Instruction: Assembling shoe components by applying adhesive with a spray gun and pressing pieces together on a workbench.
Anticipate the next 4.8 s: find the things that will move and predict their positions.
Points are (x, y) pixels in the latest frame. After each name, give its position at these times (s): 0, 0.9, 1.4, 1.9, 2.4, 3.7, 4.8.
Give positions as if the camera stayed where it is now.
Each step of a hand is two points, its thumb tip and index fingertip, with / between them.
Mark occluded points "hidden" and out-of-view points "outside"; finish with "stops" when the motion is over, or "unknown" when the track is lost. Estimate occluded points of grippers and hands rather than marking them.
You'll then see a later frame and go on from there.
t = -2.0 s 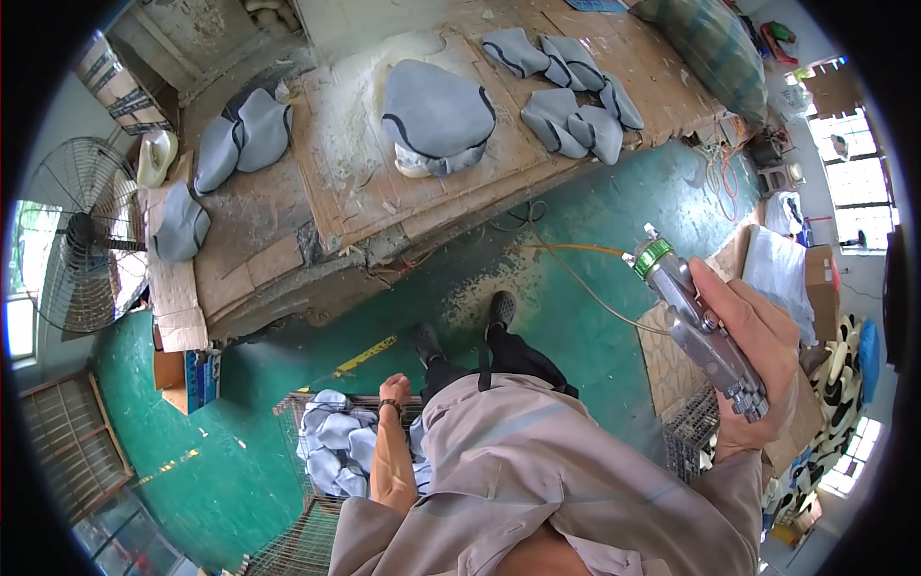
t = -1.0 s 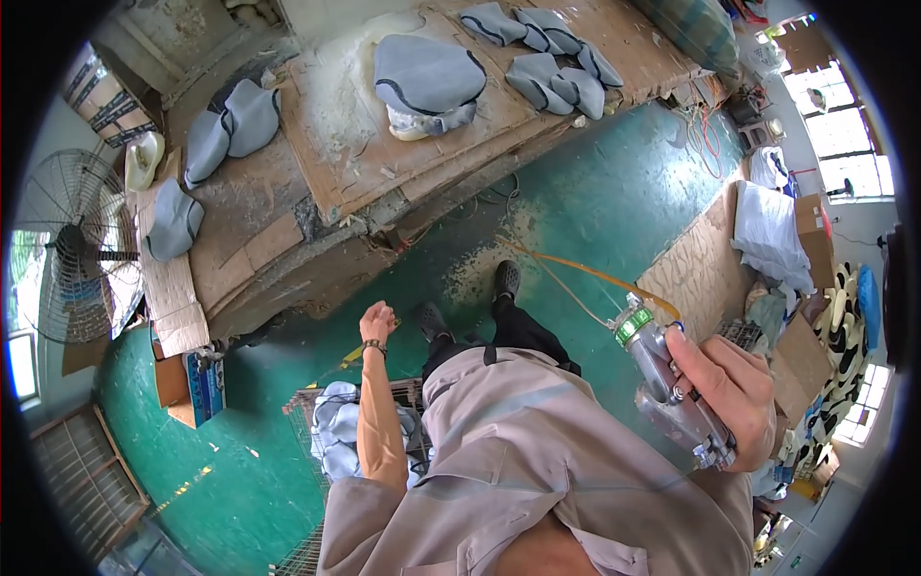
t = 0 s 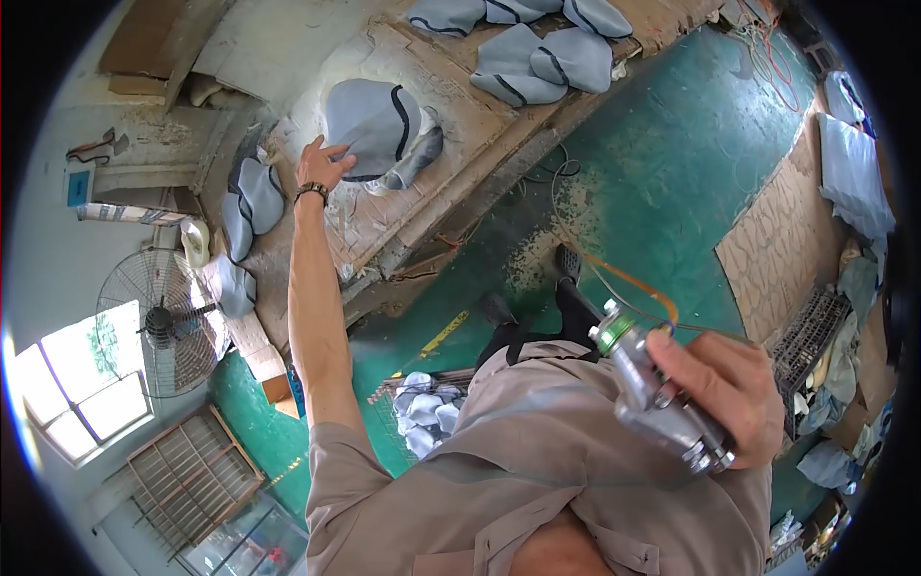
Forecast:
metal spray gun with green collar: (658, 392) (634, 208) (614, 158) (659, 225) (748, 237) (415, 379) (533, 414)
gray fabric shoe upper with black trim: (371, 128) (343, 131) (343, 131) (343, 131) (357, 132) (265, 295) (277, 301)
left hand: (351, 160)/(344, 146) (456, 326)/(450, 325) (455, 323)/(458, 321) (370, 249)/(361, 243) (356, 182)/(343, 173) (282, 325)/(272, 319) (406, 353)/(397, 348)
right hand: (663, 407)/(660, 331) (654, 223)/(584, 108) (629, 214)/(590, 82) (661, 237)/(609, 105) (770, 276)/(727, 180) (438, 408)/(382, 316) (536, 438)/(542, 334)

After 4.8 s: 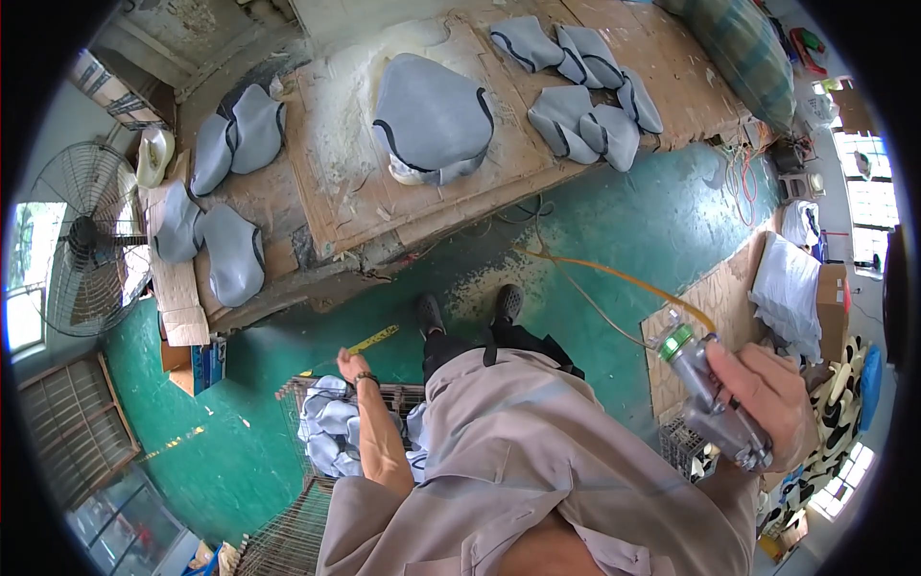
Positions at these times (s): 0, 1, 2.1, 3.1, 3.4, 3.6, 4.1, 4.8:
metal spray gun with green collar: (711, 395) (509, 544) (632, 477) (760, 331) (780, 288) (773, 270) (759, 241) (770, 312)
left hand: (347, 353)/(337, 345) (379, 330)/(372, 316) (412, 124)/(408, 105) (390, 151)/(392, 122) (396, 152)/(394, 121) (373, 143)/(355, 113) (365, 286)/(346, 267) (396, 178)/(384, 151)
right hand: (712, 410)/(725, 345) (521, 547)/(534, 506) (632, 481)/(653, 437) (761, 359)/(756, 301) (793, 316)/(770, 253) (779, 285)/(768, 228) (765, 265)/(750, 207) (760, 316)/(778, 257)

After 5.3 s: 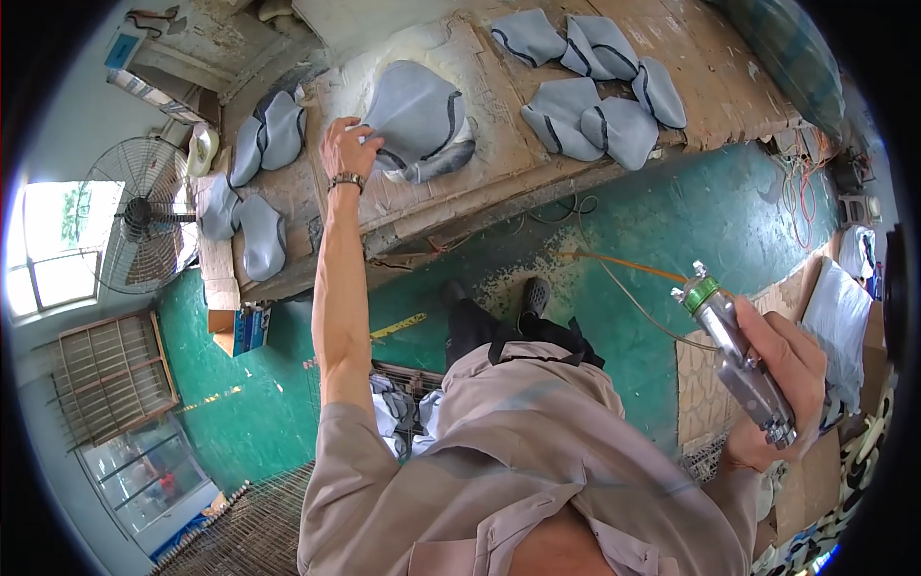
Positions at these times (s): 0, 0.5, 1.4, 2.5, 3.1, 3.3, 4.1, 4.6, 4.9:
metal spray gun with green collar: (737, 356) (619, 403) (495, 315) (283, 388) (250, 457) (272, 479) (527, 478) (658, 415) (694, 361)
gray fabric shoe upper with black trim: (413, 114) (401, 133) (303, 205) stops
gray fabric shoe upper with black trim: hidden (392, 114) (392, 114) (392, 114) (392, 114) (392, 114) (392, 114) (419, 120) (412, 119)
left hand: (377, 145)/(369, 134) (336, 141)/(332, 133) (289, 261)/(267, 250) (379, 343)/(375, 329) (378, 329)/(375, 312) (372, 305)/(367, 287) (375, 175)/(366, 161) (387, 153)/(376, 136) (359, 197)/(344, 179)
right hand: (724, 388)/(734, 313) (610, 439)/(635, 354) (477, 368)/(497, 244) (285, 396)/(282, 324) (275, 469)/(223, 416) (299, 492)/(248, 444) (518, 495)/(542, 442) (651, 439)/(670, 374) (686, 384)/(704, 308)

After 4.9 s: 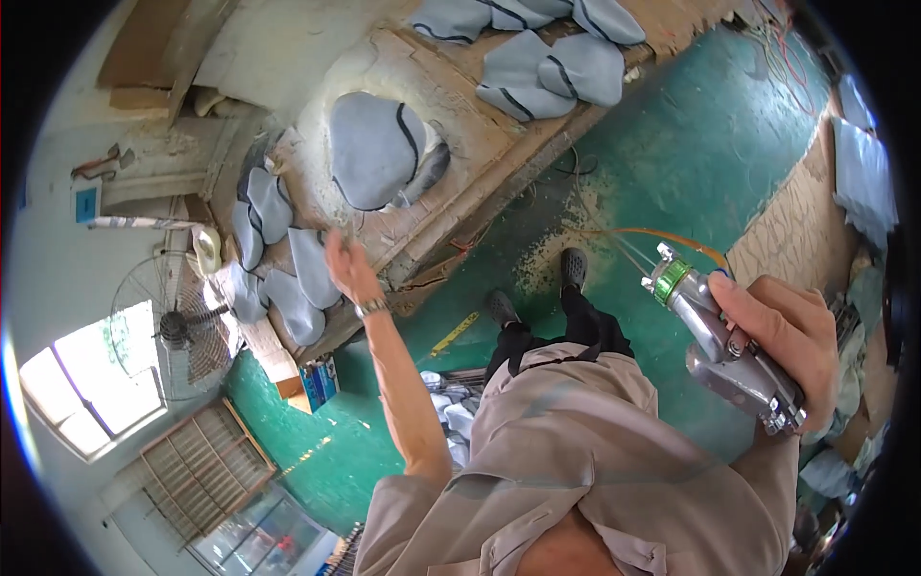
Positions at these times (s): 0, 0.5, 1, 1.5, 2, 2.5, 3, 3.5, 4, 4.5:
metal spray gun with green collar: (722, 343) (623, 298) (635, 395) (672, 400) (735, 339) (530, 352) (318, 267) (334, 177) (339, 186) (339, 186)
gray fabric shoe upper with black trim: (376, 150) (376, 150) (376, 150) (376, 150) (360, 153) (307, 266) (312, 410) (348, 454) (382, 459) (416, 470)
left hand: (358, 242)/(337, 231) (445, 353)/(439, 346) (406, 303)/(400, 296) (351, 215)/(337, 203) (355, 195)/(346, 192) (290, 300)/(278, 296) (310, 436)/(301, 434) (341, 486)/(341, 487) (377, 487)/(381, 489) (429, 481)/(434, 483)
right hand: (719, 369)/(722, 274) (596, 337)/(548, 205) (587, 436)/(533, 367) (630, 448)/(608, 391) (735, 389)/(738, 291) (511, 400)/(464, 344) (312, 315)/(287, 267) (316, 189)/(310, 163) (349, 252)/(363, 248) (331, 254)/(335, 244)

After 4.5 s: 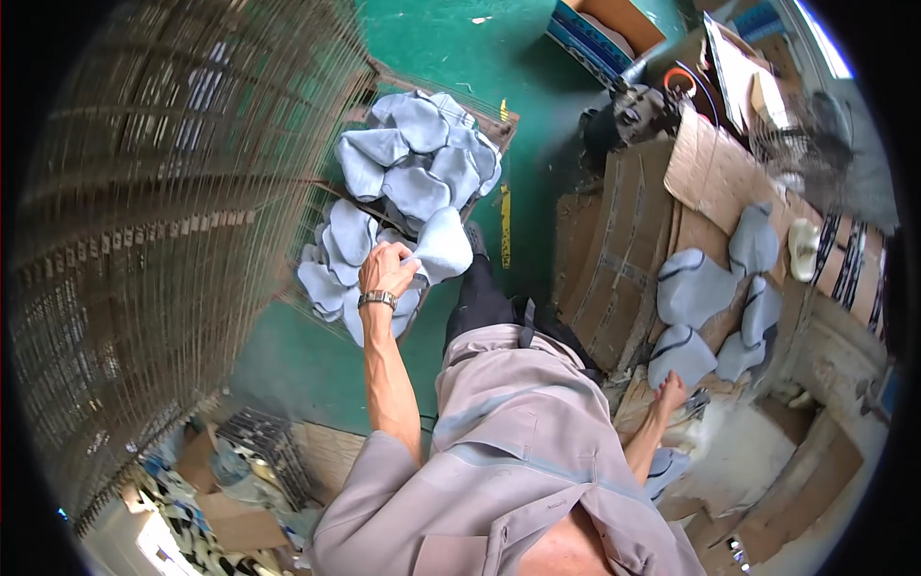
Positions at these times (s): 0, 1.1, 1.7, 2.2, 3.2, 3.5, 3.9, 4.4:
gray fabric shoe upper with black trim: (694, 288) (694, 288) (694, 288) (694, 288) (694, 288) (708, 295) (637, 249) (401, 141)
gray fabric shoe upper with black trim: (681, 356) (681, 356) (681, 356) (681, 356) (681, 356) (675, 360) (670, 368) (481, 136)
gray fabric shoe upper with black trim: (442, 246) (348, 345) (362, 190) (383, 94) hidden hidden (414, 98) (414, 98)
wire grid rack shelf: hidden (377, 193) (411, 190) stops
left hand: (417, 263)/(407, 258) (344, 377)/(337, 375) (344, 218)/(335, 212) (409, 118)/(382, 122) (659, 274)/(650, 253) (673, 288)/(669, 278) (612, 263)/(610, 249) (392, 167)/(382, 170)
right hand: (674, 370)/(673, 372) (385, 212)/(359, 195) (517, 236)/(518, 228) (567, 264)/(571, 265) (660, 393)/(650, 393) (674, 392)/(668, 396) (680, 379)/(678, 380) (488, 150)/(503, 153)

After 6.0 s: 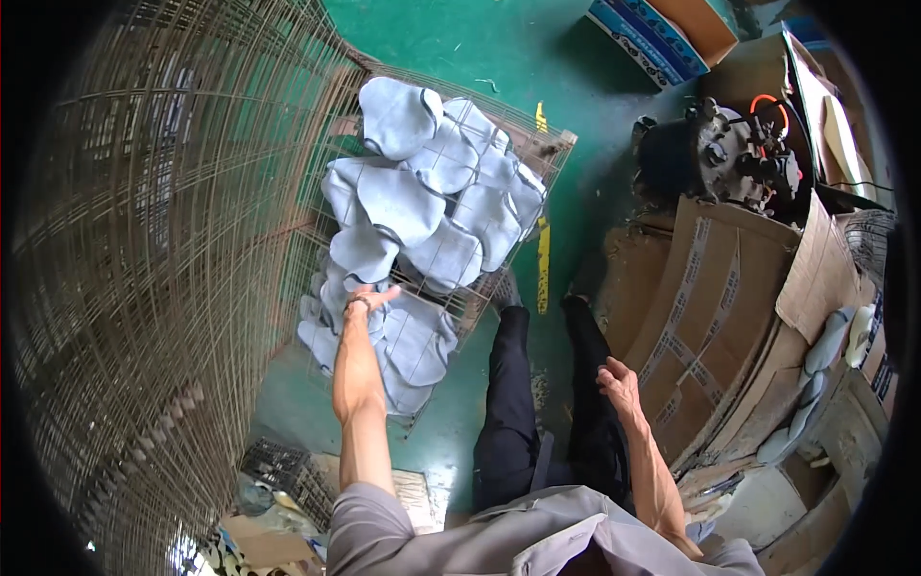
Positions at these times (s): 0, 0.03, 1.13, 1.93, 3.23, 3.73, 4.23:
gray fabric shoe upper with black trim: (787, 446) (787, 446) (787, 446) (787, 446) (787, 446) (787, 446) (807, 455)
left hand: (390, 289)/(359, 289) (401, 292)/(368, 291) (397, 322)/(376, 302) (414, 348)/(391, 339) (740, 337)/(741, 310) (810, 356)/(798, 316) (834, 386)/(832, 353)
right hand: (600, 371)/(607, 359) (603, 372)/(608, 360) (483, 317)/(487, 317) (371, 260)/(380, 271) (699, 375)/(684, 367) (759, 446)/(751, 447) (803, 465)/(800, 465)

